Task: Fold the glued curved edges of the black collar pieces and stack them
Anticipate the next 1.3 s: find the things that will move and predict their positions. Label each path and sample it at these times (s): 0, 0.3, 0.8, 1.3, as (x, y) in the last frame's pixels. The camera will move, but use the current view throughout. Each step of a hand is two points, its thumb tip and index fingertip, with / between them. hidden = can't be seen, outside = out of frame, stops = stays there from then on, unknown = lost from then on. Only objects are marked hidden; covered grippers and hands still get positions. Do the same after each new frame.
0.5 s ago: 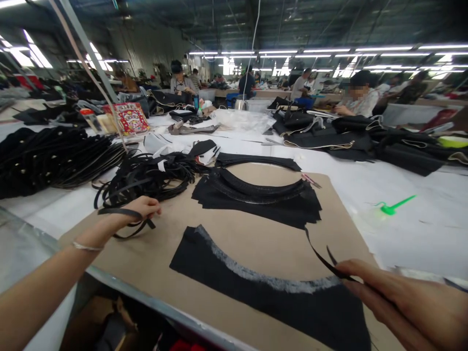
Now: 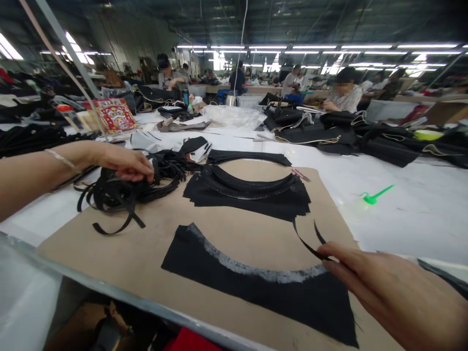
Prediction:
narrow black fabric strip: (322, 256) (324, 260) (277, 240) (267, 306)
right hand: (337, 263)/(318, 256) (334, 262)/(320, 260) (284, 243)/(272, 241) (291, 306)/(295, 326)

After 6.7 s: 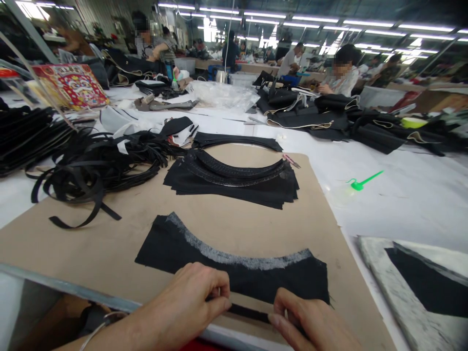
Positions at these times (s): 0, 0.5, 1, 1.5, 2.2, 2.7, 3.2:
narrow black fabric strip: (249, 313) (247, 282) (244, 269) (243, 267) (242, 266) (239, 265) (238, 265)
left hand: (226, 299)/(226, 311) (224, 269)/(226, 277) (225, 259)/(226, 267) (223, 257)/(225, 264) (221, 257)/(222, 262) (218, 254)/(221, 260) (218, 254)/(220, 261)
right hand: (274, 311)/(280, 329) (271, 284)/(275, 302) (267, 270)/(268, 283) (266, 268)/(267, 280) (263, 265)/(264, 276) stops

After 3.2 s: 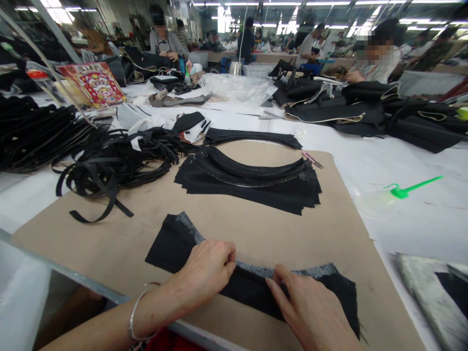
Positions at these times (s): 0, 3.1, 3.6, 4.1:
narrow black fabric strip: (250, 276) (218, 264) stops
left hand: (229, 262)/(231, 270) (178, 219)/(181, 223) stops

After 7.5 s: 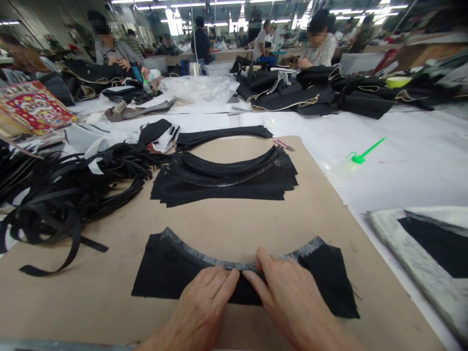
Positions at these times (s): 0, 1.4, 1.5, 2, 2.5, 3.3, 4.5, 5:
narrow black fabric strip: (241, 272) (221, 270) (223, 271) (217, 270) (217, 270) (223, 272) stops
left hand: (222, 292)/(242, 274) (256, 289)/(270, 275) (265, 291)/(276, 276) (271, 287)/(282, 270) (266, 283)/(283, 268) (287, 282)/(294, 271) (292, 284)/(301, 265) (292, 284)/(301, 264)
right hand: (256, 271)/(260, 274) (278, 264)/(285, 275) (279, 264)/(287, 273) (321, 262)/(320, 265) (316, 259)/(317, 263) (324, 256)/(323, 256) (323, 249)/(327, 259) (320, 247)/(324, 257)

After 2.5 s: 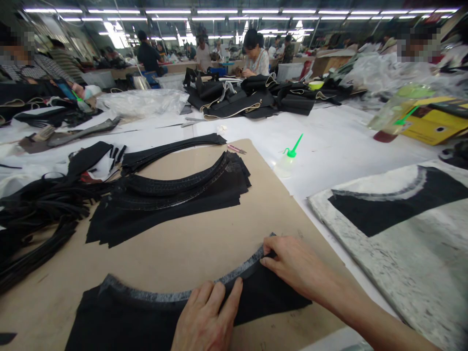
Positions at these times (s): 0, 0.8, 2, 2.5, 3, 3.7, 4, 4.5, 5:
narrow black fabric strip: (181, 302) (188, 303) (191, 301) (192, 301) (191, 301) (205, 289) (205, 289) (147, 276) (150, 277)
left hand: (225, 301)/(240, 278) (241, 294)/(249, 278) (250, 291)/(255, 269) (251, 291)/(255, 268) (249, 288)/(255, 269) (254, 297)/(253, 272) (246, 294)/(240, 279) (105, 295)/(119, 279) (105, 290)/(107, 294)
right hand: (268, 258)/(269, 261) (275, 252)/(274, 252) (273, 245)/(277, 254) (272, 244)/(276, 252) (277, 240)/(277, 242) (283, 261)/(271, 253) unknown

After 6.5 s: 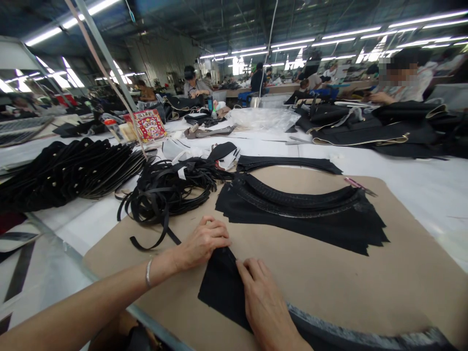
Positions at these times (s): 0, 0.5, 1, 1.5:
black collar piece with glued curved edge: (290, 329) (294, 331) (309, 339) (318, 348)
narrow black fabric strip: (233, 260) (236, 262) (245, 274) (250, 280)
left hand: (222, 239)/(232, 248) (226, 247)/(239, 251) (235, 268)/(250, 273) (234, 272)/(252, 283)
right hand: (251, 281)/(234, 262) (253, 281)/(236, 263) (254, 282)/(247, 277) (263, 293)/(255, 290)

